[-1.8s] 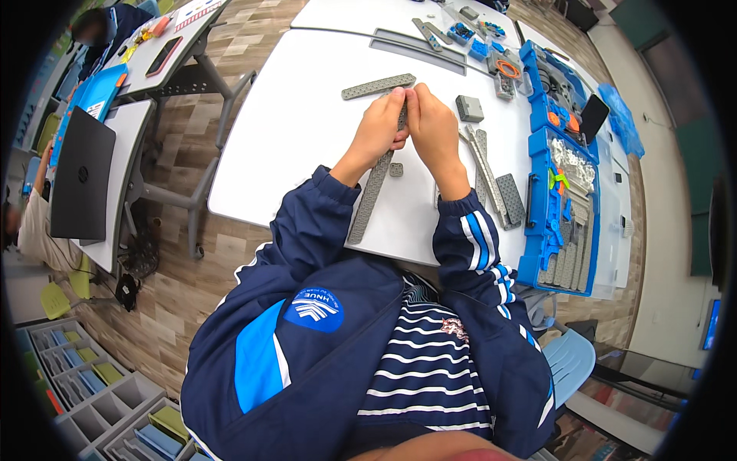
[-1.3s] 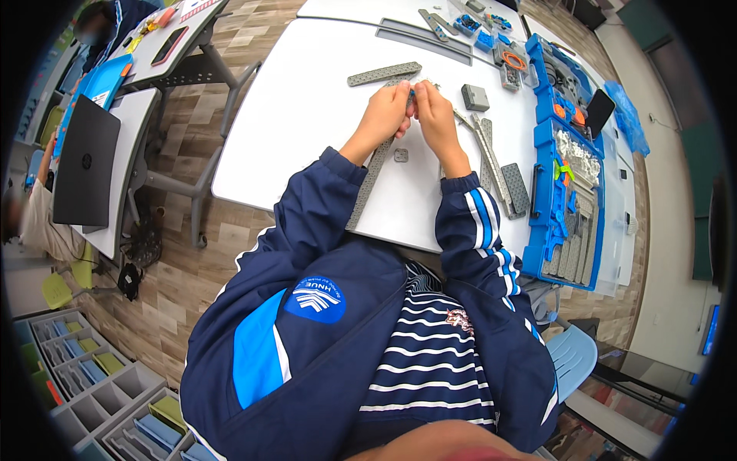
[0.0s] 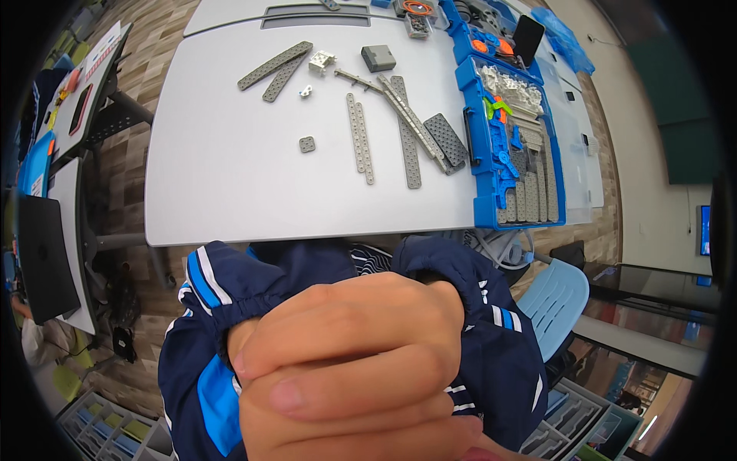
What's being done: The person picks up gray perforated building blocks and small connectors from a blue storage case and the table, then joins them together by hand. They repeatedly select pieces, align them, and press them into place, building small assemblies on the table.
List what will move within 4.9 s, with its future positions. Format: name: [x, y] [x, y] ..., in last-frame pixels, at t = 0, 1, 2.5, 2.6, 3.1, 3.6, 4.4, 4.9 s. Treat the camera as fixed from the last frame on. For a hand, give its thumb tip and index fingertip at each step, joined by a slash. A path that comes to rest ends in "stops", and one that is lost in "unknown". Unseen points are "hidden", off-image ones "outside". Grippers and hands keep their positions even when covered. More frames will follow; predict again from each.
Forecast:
wide long gray perforated beam: hidden [262, 185] [574, 161] [565, 166] [553, 153] [546, 164] stops
left hand: outside/[483, 373] [220, 102]/[280, 96] [358, 91]/[368, 81] [359, 94]/[371, 91] [355, 107]/[368, 106] [349, 113]/[361, 115] [344, 117]/[356, 120] [335, 118]/[349, 122]
right hand: outside/[282, 429] [437, 205]/[449, 183] [570, 186]/[582, 174] [564, 190]/[573, 180] [555, 178]/[562, 174] [558, 202]/[556, 190] [562, 187]/[562, 187] [560, 187]/[562, 185]

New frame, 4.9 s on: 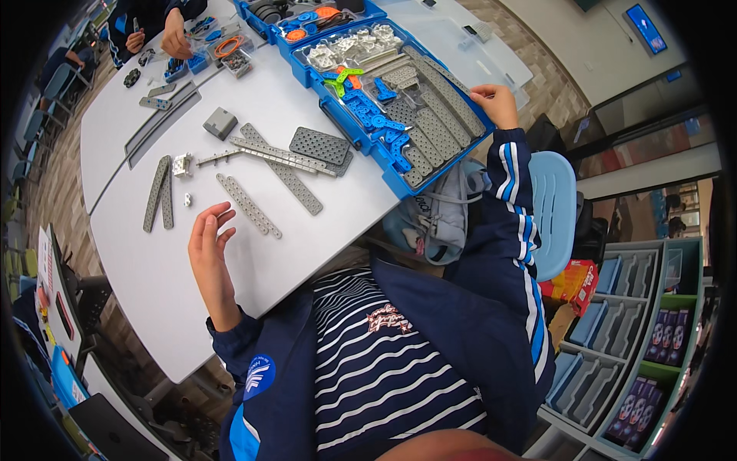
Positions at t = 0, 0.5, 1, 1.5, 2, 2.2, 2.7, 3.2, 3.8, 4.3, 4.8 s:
right hand: [471, 94]/[473, 90] [474, 98]/[475, 91] [475, 109]/[479, 99] [473, 110]/[478, 100] [465, 100]/[469, 94] [468, 97]/[469, 92] [467, 100]/[469, 93] [471, 99]/[474, 93] [465, 98]/[465, 96] stops

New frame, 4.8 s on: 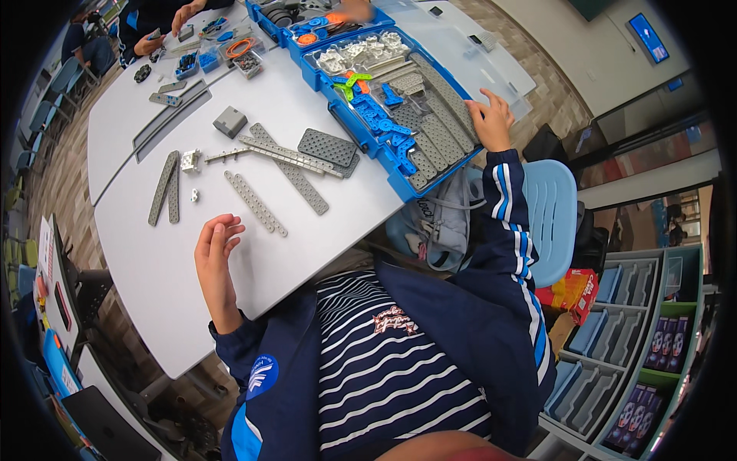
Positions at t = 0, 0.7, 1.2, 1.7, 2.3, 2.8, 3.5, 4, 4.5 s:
narrow gray perforated beam: hidden hidden hidden [449, 84] [447, 83] [484, 97] [464, 103] stops
left hand: [219, 224]/[232, 218] [219, 224]/[232, 218] [218, 226]/[231, 220] [219, 225]/[232, 220] [228, 214]/[240, 210] [426, 89]/[431, 83] [431, 73]/[429, 71] stops
right hand: [468, 107]/[469, 105] [479, 118]/[476, 115] [475, 117]/[476, 114] [474, 115]/[477, 113] [477, 110]/[482, 108] [486, 118]/[492, 117] [476, 124]/[480, 124] [480, 118]/[486, 119] [481, 111]/[482, 106]

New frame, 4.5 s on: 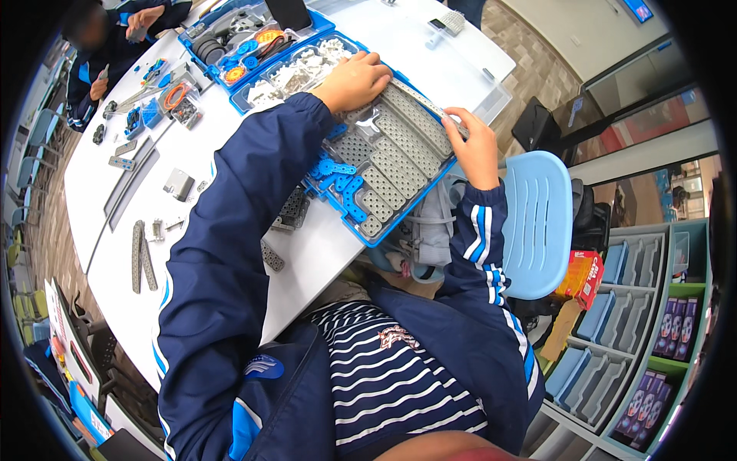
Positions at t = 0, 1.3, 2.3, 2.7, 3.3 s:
long light gray narrow beam: [240, 209] [240, 209] [240, 209] [240, 209] [218, 215]
left hand: [387, 80]/[388, 76] [386, 82]/[389, 73] [173, 280]/[166, 266] [201, 254]/[192, 239] [196, 233]/[212, 218]
right hand: [447, 118]/[448, 110] [463, 139]/[457, 134] [442, 131]/[452, 116] [263, 221]/[259, 194] [229, 236]/[234, 214]

